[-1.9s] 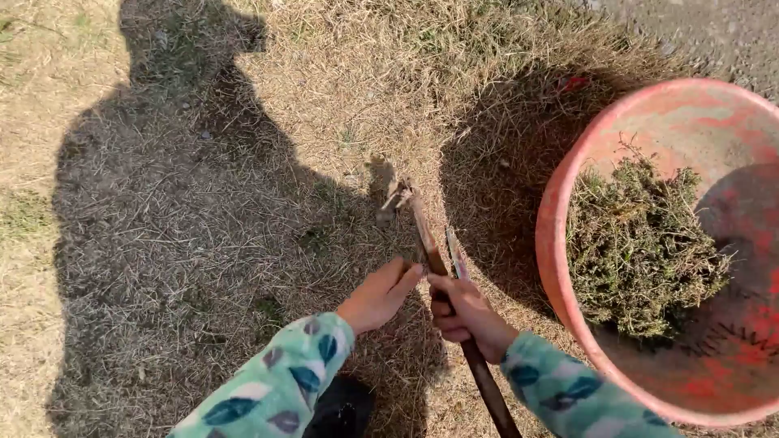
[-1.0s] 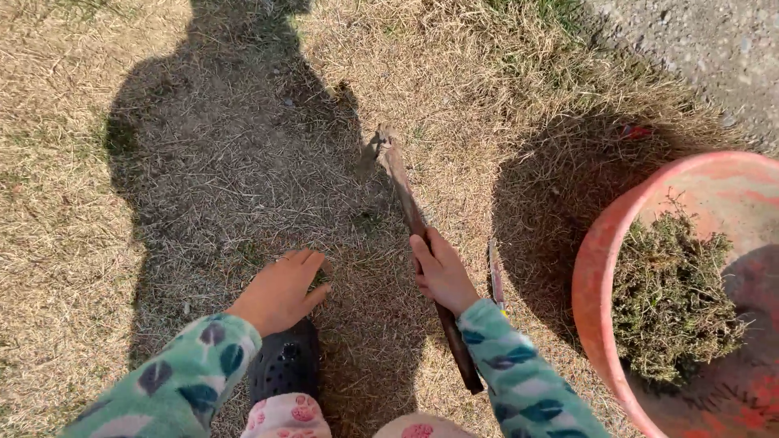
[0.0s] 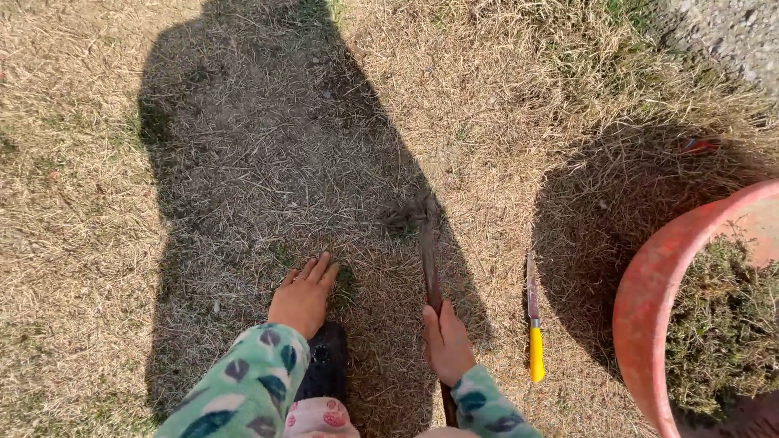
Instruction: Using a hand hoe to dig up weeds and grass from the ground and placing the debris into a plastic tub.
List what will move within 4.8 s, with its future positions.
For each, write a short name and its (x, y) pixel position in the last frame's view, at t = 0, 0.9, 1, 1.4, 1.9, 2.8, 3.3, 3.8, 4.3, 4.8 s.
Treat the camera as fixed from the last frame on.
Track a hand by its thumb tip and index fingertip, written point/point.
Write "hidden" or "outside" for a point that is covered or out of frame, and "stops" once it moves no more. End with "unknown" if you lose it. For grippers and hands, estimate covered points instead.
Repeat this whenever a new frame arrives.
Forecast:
wooden-handled hand hoe: (436, 311) (436, 298) (435, 303) (439, 301) (446, 280) (468, 309) (488, 333) (479, 341) (426, 322) (416, 323)
left hand: (311, 298)/(338, 263) (329, 306)/(359, 270) (328, 305)/(358, 272) (325, 301)/(357, 271) (326, 300)/(358, 271) (329, 298)/(357, 271) (329, 304)/(358, 273) (375, 259)/(386, 234) (344, 231)/(358, 202) (358, 210)/(378, 180)
right hand: (424, 308)/(423, 319) (426, 295)/(427, 305) (424, 295)/(425, 307) (428, 294)/(434, 308) (434, 279)/(437, 286) (457, 309)/(453, 318) (478, 333)/(471, 344) (471, 338)/(462, 341) (411, 290)/(412, 303) (402, 278)/(406, 289)

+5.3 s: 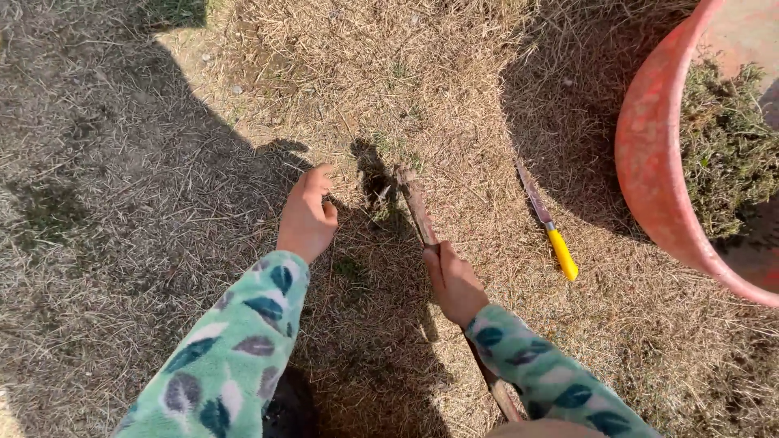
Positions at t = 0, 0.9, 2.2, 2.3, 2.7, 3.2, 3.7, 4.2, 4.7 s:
wooden-handled hand hoe: (449, 282) (525, 328) (543, 332) (539, 323) (504, 281) (447, 205) (447, 218) (451, 227) (458, 230)
small green weed clump: (387, 215) (417, 196) hidden hidden hidden hidden hidden hidden hidden
left hand: (328, 209)/(332, 168) (400, 204)/(415, 196) (539, 196)/(547, 156) (485, 197)/(493, 165) (399, 243)/(409, 208) (397, 252)/(406, 212) (392, 256)/(405, 212) stops
right hand: (413, 252)/(429, 250) (516, 298)/(515, 324) (532, 309)/(525, 325) (530, 300)/(519, 308) (490, 264)/(487, 253) (425, 164)/(431, 157) (424, 191)/(430, 192) (423, 194)/(432, 196) (427, 187)/(439, 192)

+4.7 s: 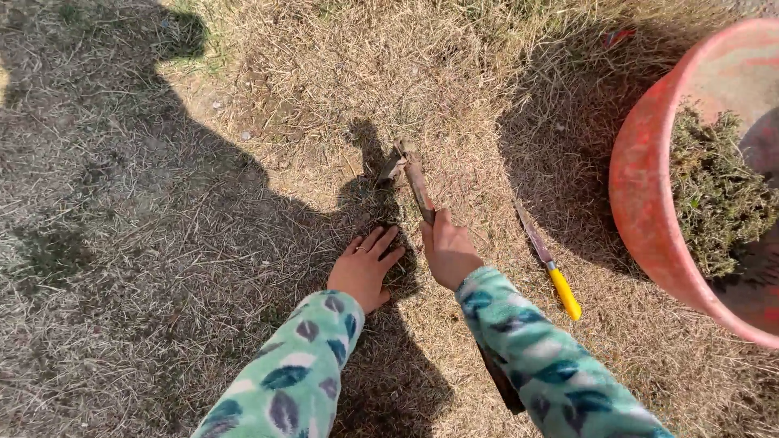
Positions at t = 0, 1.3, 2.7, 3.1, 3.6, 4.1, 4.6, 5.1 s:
wooden-handled hand hoe: (453, 265) (459, 193) (498, 292) (502, 283) (512, 286) (498, 288) (447, 292) (450, 265)
leafy green weed clump: (389, 202) (389, 202) (389, 202) (412, 186) (421, 191) (488, 182) outside hidden
left hand: (384, 292)/(400, 250) (364, 275)/(402, 249) (396, 197)/(414, 187) (400, 192)/(410, 187) (409, 198)/(416, 191) (454, 188)/(464, 165) (689, 213)/(738, 180) (664, 229)/(708, 200)
right hand: (422, 224)/(434, 228) (435, 180)/(449, 186) (469, 244)/(474, 259) (475, 245)/(481, 258) (474, 246)/(486, 255) (472, 252)/(478, 255) (445, 266)/(459, 266) (442, 254)/(457, 236)

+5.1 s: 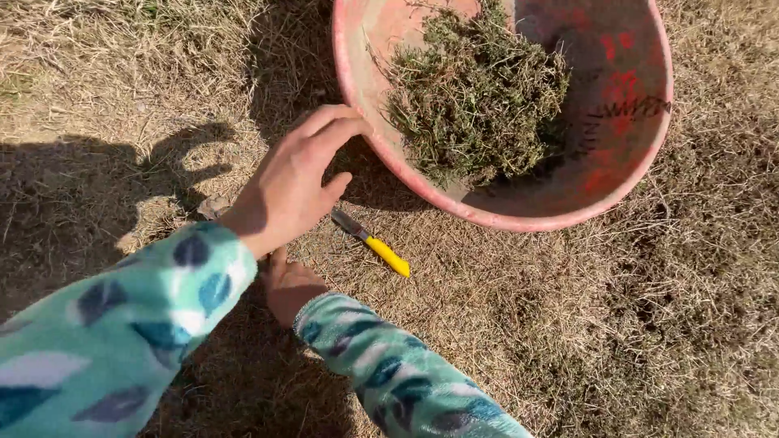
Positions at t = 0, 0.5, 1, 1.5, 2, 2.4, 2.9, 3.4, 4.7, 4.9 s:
wooden-handled hand hoe: (282, 280) (314, 281) (319, 279) (311, 321) (271, 320) (269, 370) (240, 433) outside outside outside
left hand: (350, 181)/(370, 133) (205, 321)/(207, 289) (160, 367)/(171, 329) (142, 395)/(157, 350) (91, 389)/(101, 358) (35, 433)/(47, 394) outside/(145, 411) outside/(165, 403) outside/(175, 395) outside/(174, 399)
right hand: (262, 276)/(282, 248) (277, 272)/(303, 253) (277, 262)/(304, 247) (251, 286)/(284, 285) (194, 328)/(248, 287) (221, 371)/(249, 369) (199, 403)/(222, 411) outside/(216, 410) outside outside/(222, 437)

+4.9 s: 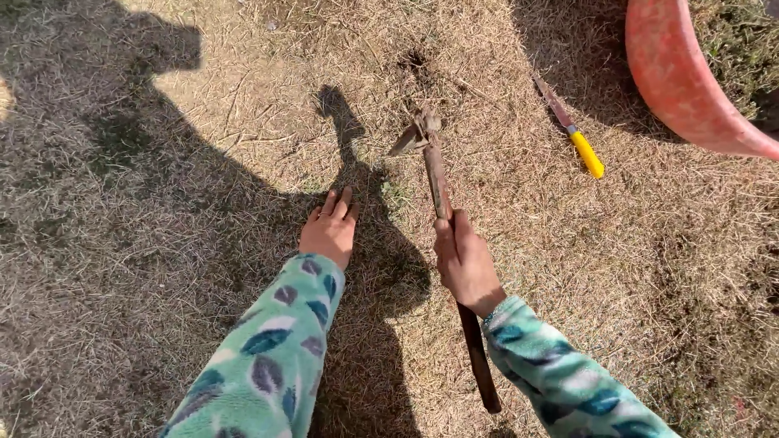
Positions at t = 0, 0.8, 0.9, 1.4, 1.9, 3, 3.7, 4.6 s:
wooden-handled hand hoe: (454, 258) (450, 290) (453, 285) (451, 282) (445, 283) (440, 277) (440, 281) (450, 243)
right hand: (440, 225)/(435, 231) (423, 237)/(425, 251) (429, 233)/(430, 250) (419, 229)/(426, 245) (412, 235)/(422, 249) (418, 238)/(425, 249) (414, 238)/(419, 253) (429, 209)/(435, 219)

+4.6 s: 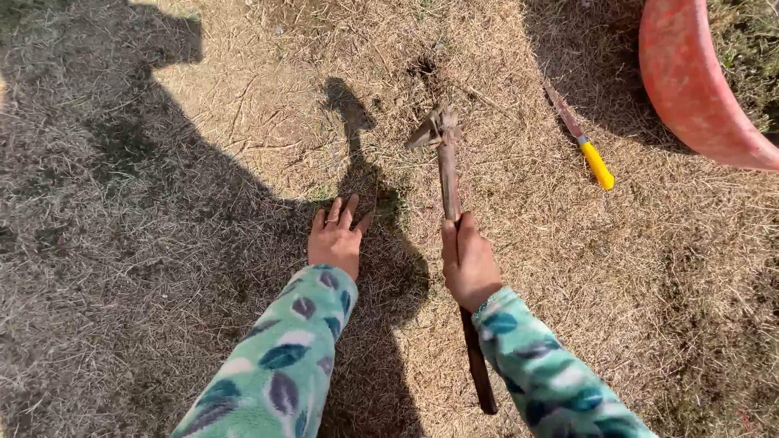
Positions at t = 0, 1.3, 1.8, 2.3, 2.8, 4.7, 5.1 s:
wooden-handled hand hoe: (460, 258) (449, 300) (451, 300) (458, 254) (467, 241) (444, 303) (458, 297)
small green weed clump: (391, 202) (391, 202) (391, 202) (391, 202) (391, 202) (399, 235) (391, 234)
left hand: (346, 249)/(368, 217) (346, 254)/(370, 218) (342, 252)/(367, 220) (347, 251)/(368, 219) (345, 246)/(364, 220) (347, 242)/(364, 217) (319, 211)/(326, 205)
right hand: (440, 224)/(444, 233) (432, 262)/(432, 275) (436, 253)/(435, 270) (445, 235)/(443, 246) (461, 224)/(451, 239) (427, 291)/(429, 298) (440, 266)/(445, 275)

